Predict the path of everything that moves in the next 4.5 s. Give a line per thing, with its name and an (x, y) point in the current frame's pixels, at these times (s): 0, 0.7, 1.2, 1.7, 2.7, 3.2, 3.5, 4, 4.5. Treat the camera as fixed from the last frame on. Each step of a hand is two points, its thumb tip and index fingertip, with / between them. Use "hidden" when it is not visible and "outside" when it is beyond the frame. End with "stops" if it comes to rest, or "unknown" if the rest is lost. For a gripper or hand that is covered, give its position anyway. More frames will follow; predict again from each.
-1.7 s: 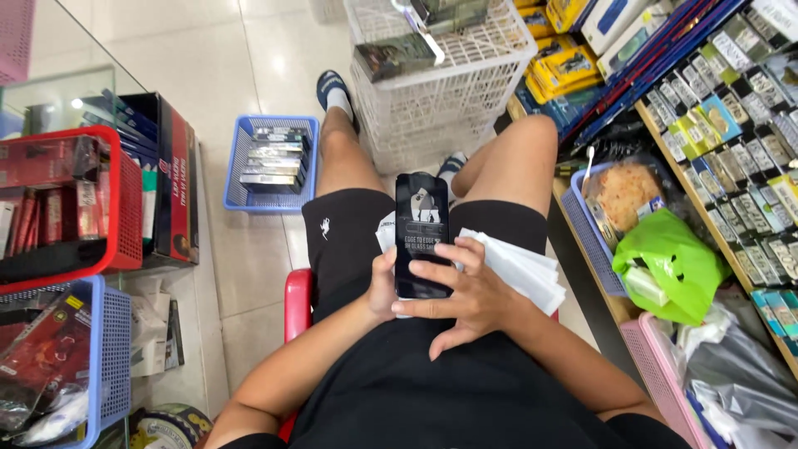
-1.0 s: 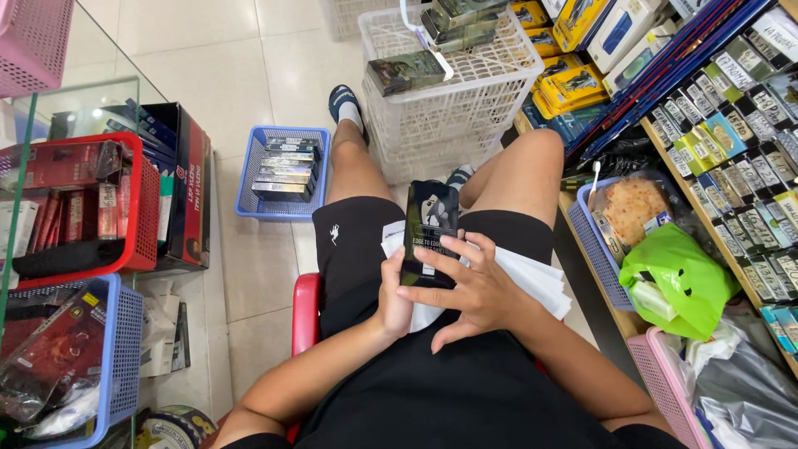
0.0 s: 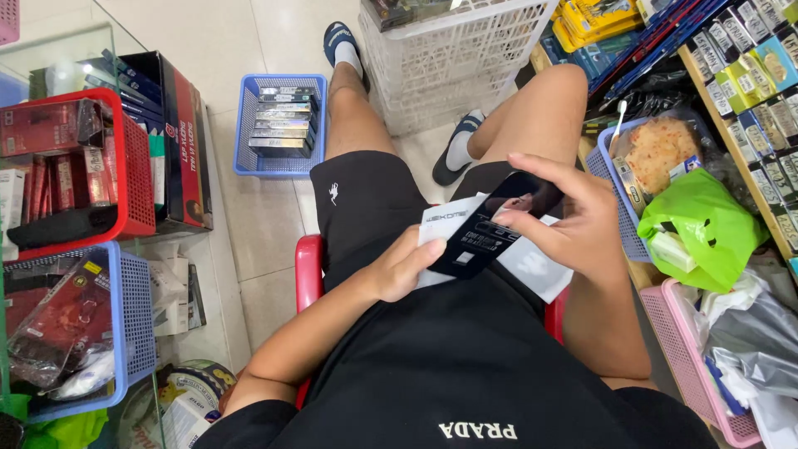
black glass screen protector: (493, 227) (459, 234) (557, 230) (532, 228) (523, 223) (507, 224) (505, 224) (486, 227) (481, 222)
white paper sleeve: (443, 232) (425, 229) (422, 237) (441, 244) (443, 244) (444, 243) (444, 237) (443, 238) (441, 227)
left hand: (437, 241)/(472, 234) (425, 226)/(436, 221) (437, 238)/(435, 224) (447, 249)/(441, 236) (447, 245)/(443, 232) (445, 244)/(444, 229) (442, 241)/(439, 222) (449, 242)/(447, 223) (448, 235)/(449, 221)
right hand: (500, 215)/(517, 159) (456, 254)/(454, 236) (579, 224)/(611, 206) (573, 230)/(616, 209) (557, 220)/(607, 200) (539, 219)/(584, 201) (535, 219)/(582, 206) (509, 219)/(529, 198) (510, 211)/(534, 192)

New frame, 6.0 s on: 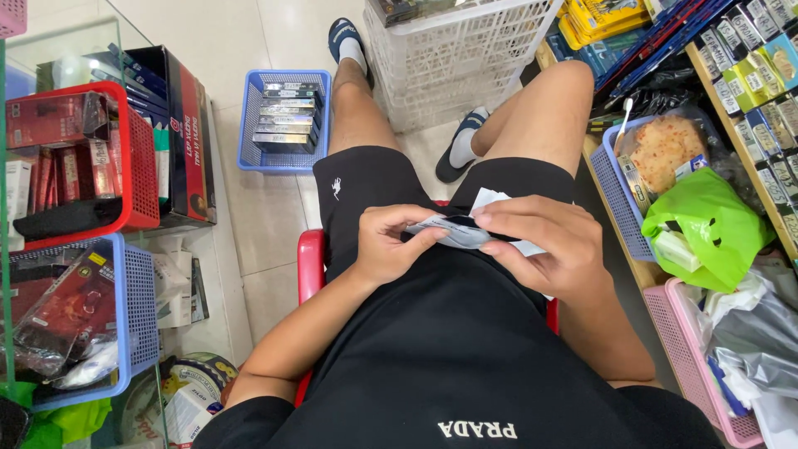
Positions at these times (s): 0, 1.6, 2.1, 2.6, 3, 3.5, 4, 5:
white paper sleeve: (449, 233) (466, 76) (573, 133) (591, 136) (633, 169) (680, 208) (661, 167) hidden
dark green printed box: (411, 9) hidden outside (530, 31) (591, 30) (683, 42) (701, 51) (649, 77)
right hand: (480, 238)/(494, 213) (493, 83)/(502, 68) (624, 139)/(691, 121) (640, 153)/(708, 169) (679, 192)/(737, 212) (739, 221)/(774, 263) (690, 190)/(745, 195) (517, 212)/(533, 198)

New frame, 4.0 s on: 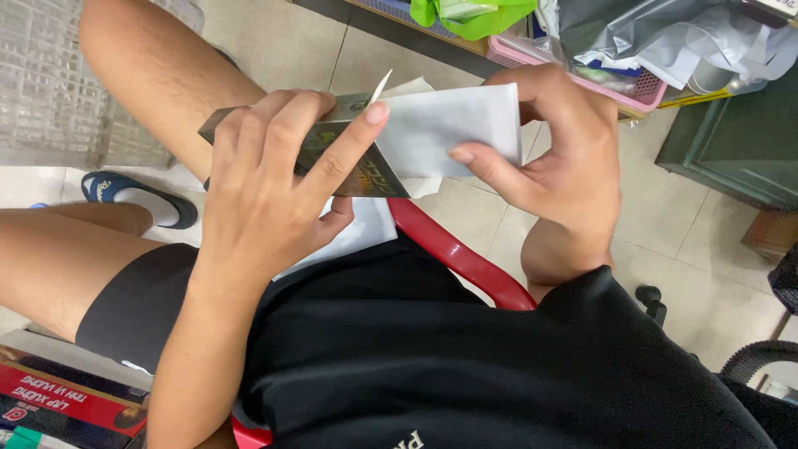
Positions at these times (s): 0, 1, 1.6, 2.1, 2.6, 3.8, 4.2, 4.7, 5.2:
dark green printed box: (318, 147) (312, 119) (290, 110) (146, 138) outside hidden (32, 342) stops
white paper sleeve: (349, 233) (337, 221) (336, 202) (321, 230) (283, 257) (343, 335) (389, 392) (387, 421) (380, 396)
left hand: (328, 174)/(375, 113) (310, 177)/(344, 67) (301, 169)/(286, 48) (227, 177)/(171, 64) (52, 131)/outside (358, 266)/(342, 238) (424, 434)/(429, 370) (423, 421)/(414, 372) (418, 411)/(394, 357)
right hand: (459, 134)/(503, 99) (365, 193)/(362, 155) (371, 140)/(367, 104) (348, 161)/(348, 117) (278, 189)/(265, 151) (340, 275)/(312, 249) (374, 401)/(359, 408) outside (400, 402)/(384, 410)

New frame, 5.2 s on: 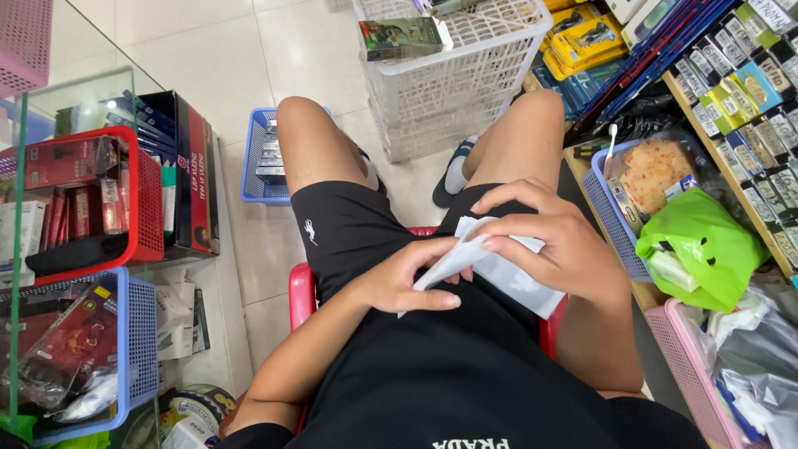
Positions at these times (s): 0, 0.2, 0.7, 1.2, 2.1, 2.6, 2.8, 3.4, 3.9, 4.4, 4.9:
white paper sleeve: (451, 262) (450, 261) (448, 265) (428, 268) (434, 273) (407, 225) (405, 244) (379, 233) (380, 226) (398, 224) (430, 223)
black glass screen protector: hidden hidden hidden hidden (468, 254) (489, 230) (433, 228) (409, 198) (410, 194) (429, 209) (473, 217)
left hand: (453, 307)/(478, 259) (443, 300)/(471, 244) (438, 303)/(470, 257) (408, 304)/(469, 261) (424, 306)/(471, 269) (410, 228)/(444, 218) (410, 223)/(474, 240) (373, 215)/(424, 207) (373, 213)/(429, 200) (392, 216)/(449, 227) (418, 239)/(470, 236)
right hand: (493, 247)/(480, 239) (487, 266)/(475, 248) (481, 261)/(473, 248) (468, 239)/(476, 219) (482, 253)/(486, 239) (565, 164)/(570, 165) (473, 175)/(481, 170) (424, 325)/(393, 267) (412, 318)/(383, 265) (452, 239)/(412, 174) (483, 205)/(495, 182)

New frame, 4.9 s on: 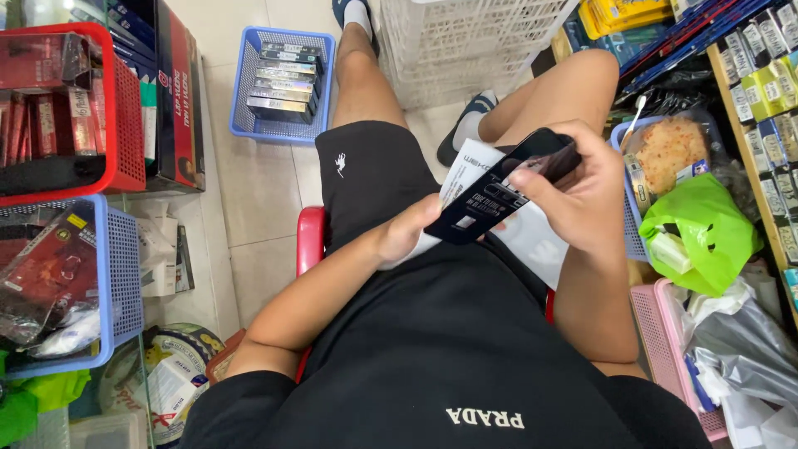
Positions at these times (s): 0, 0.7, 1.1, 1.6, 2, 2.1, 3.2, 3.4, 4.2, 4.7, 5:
white paper sleeve: (454, 190) (435, 182) (382, 164) (422, 189) (441, 205) (443, 208) (443, 205) (448, 209) (451, 189) (455, 196) (447, 194)
black glass screen protector: (501, 187) (488, 190) (431, 187) (565, 195) (596, 221) (577, 221) (545, 202) (533, 201) (506, 162) (456, 181) hidden
left hand: (442, 206)/(493, 208) (439, 175)/(457, 141) (380, 157)/(405, 149) (425, 182)/(427, 170) (443, 198)/(443, 186) (447, 200)/(448, 188) (455, 214)/(454, 198) (461, 217)/(461, 190) (446, 182)/(451, 174) (436, 176)/(442, 169) (437, 173)/(443, 161)
right hand: (515, 175)/(531, 150) (481, 203)/(482, 184) (424, 197)/(429, 182) (603, 200)/(614, 184) (659, 241)/(663, 216) (642, 245)/(643, 217) (587, 195)/(592, 187) (573, 190)/(582, 181) (519, 152)/(587, 110) (476, 209)/(476, 176) (465, 198)/(464, 175)

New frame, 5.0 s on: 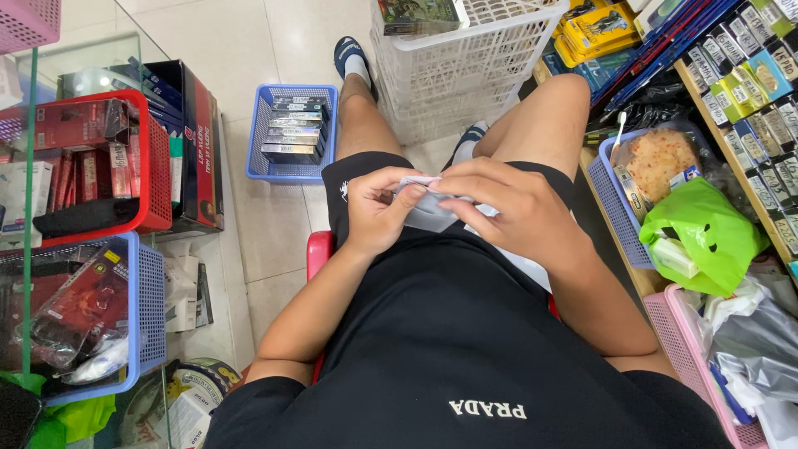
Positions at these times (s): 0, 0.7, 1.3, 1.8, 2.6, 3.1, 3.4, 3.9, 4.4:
dark green printed box: (421, 15) (421, 15) (421, 15) (381, 3) (368, 73) (379, 174) (380, 192) (390, 157) (414, 12)
white paper sleeve: (430, 206) (453, 184) (464, 133) (474, 84) (492, 135) (470, 191) (442, 187) hidden hidden
left hand: (422, 189)/(427, 178) (433, 196)/(435, 188) (428, 151)/(436, 131) (389, 24)/(374, 9) (377, 127)/(345, 62) (387, 201)/(355, 146) (384, 215)/(357, 159) (392, 197)/(358, 135) (408, 62)/(381, 9)
right hand: (445, 206)/(440, 185) (469, 194)/(476, 152) (471, 144)/(474, 126) (496, 89)/(509, 74) (523, 148)/(594, 124) (498, 198)/(543, 176) (470, 197)/(505, 165) (458, 202)/(468, 150) (418, 174)/(414, 133)

